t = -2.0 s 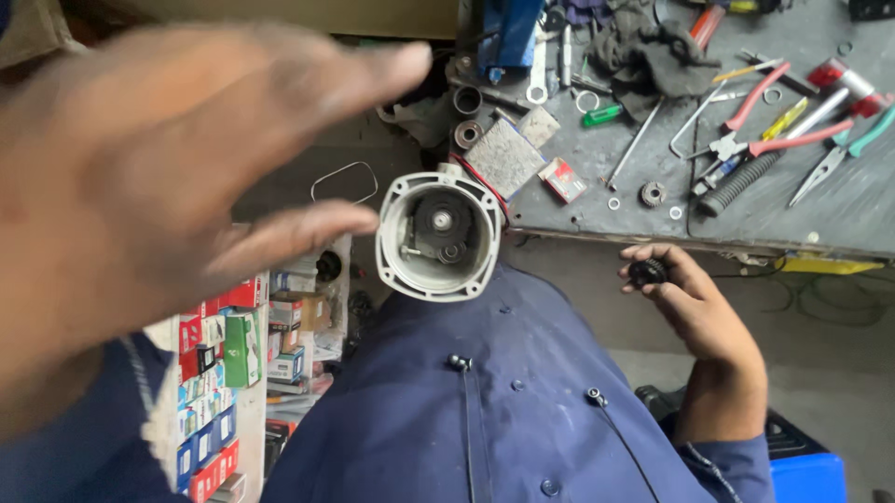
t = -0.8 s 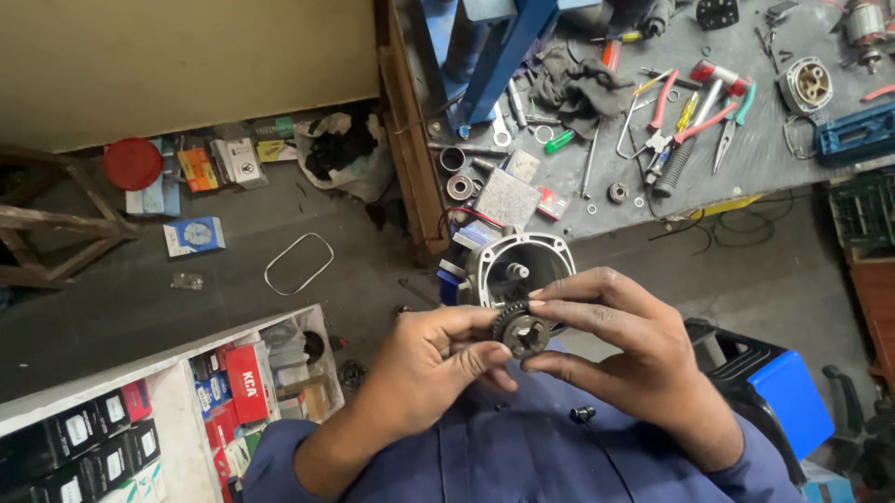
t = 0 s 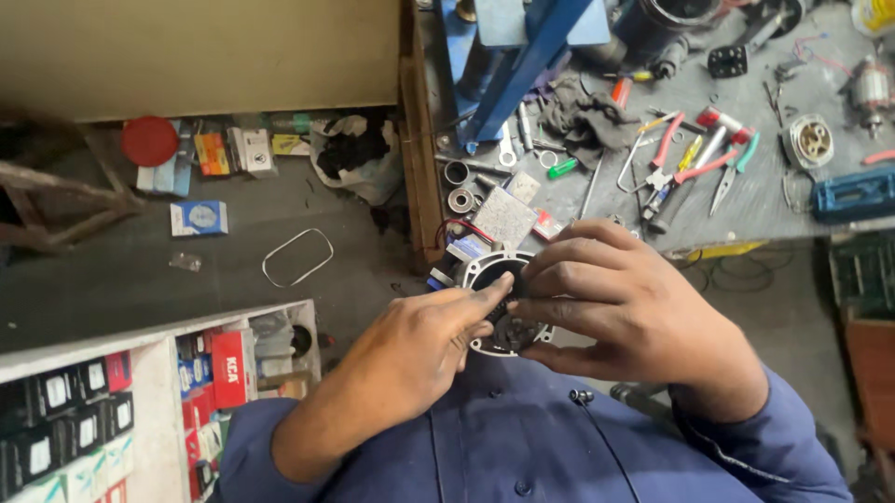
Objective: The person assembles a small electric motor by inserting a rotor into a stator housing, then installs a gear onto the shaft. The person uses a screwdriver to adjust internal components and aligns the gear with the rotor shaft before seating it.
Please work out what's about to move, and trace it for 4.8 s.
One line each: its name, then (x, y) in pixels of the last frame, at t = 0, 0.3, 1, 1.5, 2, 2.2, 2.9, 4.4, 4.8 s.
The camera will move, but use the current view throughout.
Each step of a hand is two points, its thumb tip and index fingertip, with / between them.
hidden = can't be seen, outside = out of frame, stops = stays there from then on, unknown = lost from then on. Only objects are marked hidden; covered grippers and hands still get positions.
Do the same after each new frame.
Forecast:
dark metal gear: (515, 328) (511, 319) (513, 296) (513, 284) (500, 268) (499, 265) (492, 270) (498, 254) (502, 274)
left hand: (476, 334)/(512, 274) (476, 324)/(505, 265) (456, 322)/(445, 267) (460, 316)/(457, 265) (456, 312)/(456, 255) (456, 310)/(454, 254) (458, 314)/(439, 245) (468, 312)/(444, 236) (480, 291)/(468, 219)
right hand: (529, 350)/(516, 307) (525, 343)/(502, 306) (523, 314)/(516, 281) (524, 305)/(510, 273) (517, 287)/(503, 253) (518, 279)/(498, 252) (526, 272)/(501, 262) (551, 279)/(516, 238) (526, 277)/(519, 188)

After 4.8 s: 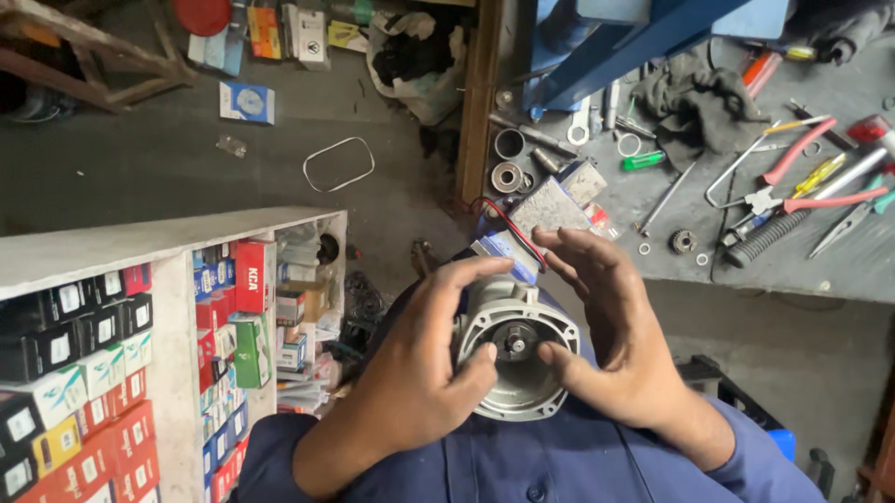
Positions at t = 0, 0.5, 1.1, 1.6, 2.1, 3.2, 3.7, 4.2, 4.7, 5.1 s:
dark metal gear: (516, 342) (516, 344) (518, 345) (518, 342) (517, 339) (498, 356) (501, 358) (504, 360) (506, 356) (508, 353)
silver metal motor housing: (516, 359) (516, 361) (517, 362) (519, 357) (518, 355) (501, 369) (502, 370) (512, 362) (499, 363) (487, 347)
left hand: (484, 354)/(493, 263) (489, 343)/(497, 270) (505, 338)/(504, 260) (503, 337)/(504, 261) (495, 337)/(503, 258) (438, 363)/(433, 333) (444, 350)/(437, 344) (453, 330)/(445, 358) (447, 363)/(439, 328) (482, 328)/(487, 297)
right hand: (545, 348)/(570, 234) (550, 342)/(538, 263) (534, 341)/(533, 264) (530, 347)/(519, 273) (538, 346)/(513, 268) (506, 394)/(508, 350) (506, 396)/(506, 362) (514, 390)/(512, 357) (541, 389)/(523, 366) (538, 389)/(543, 371)

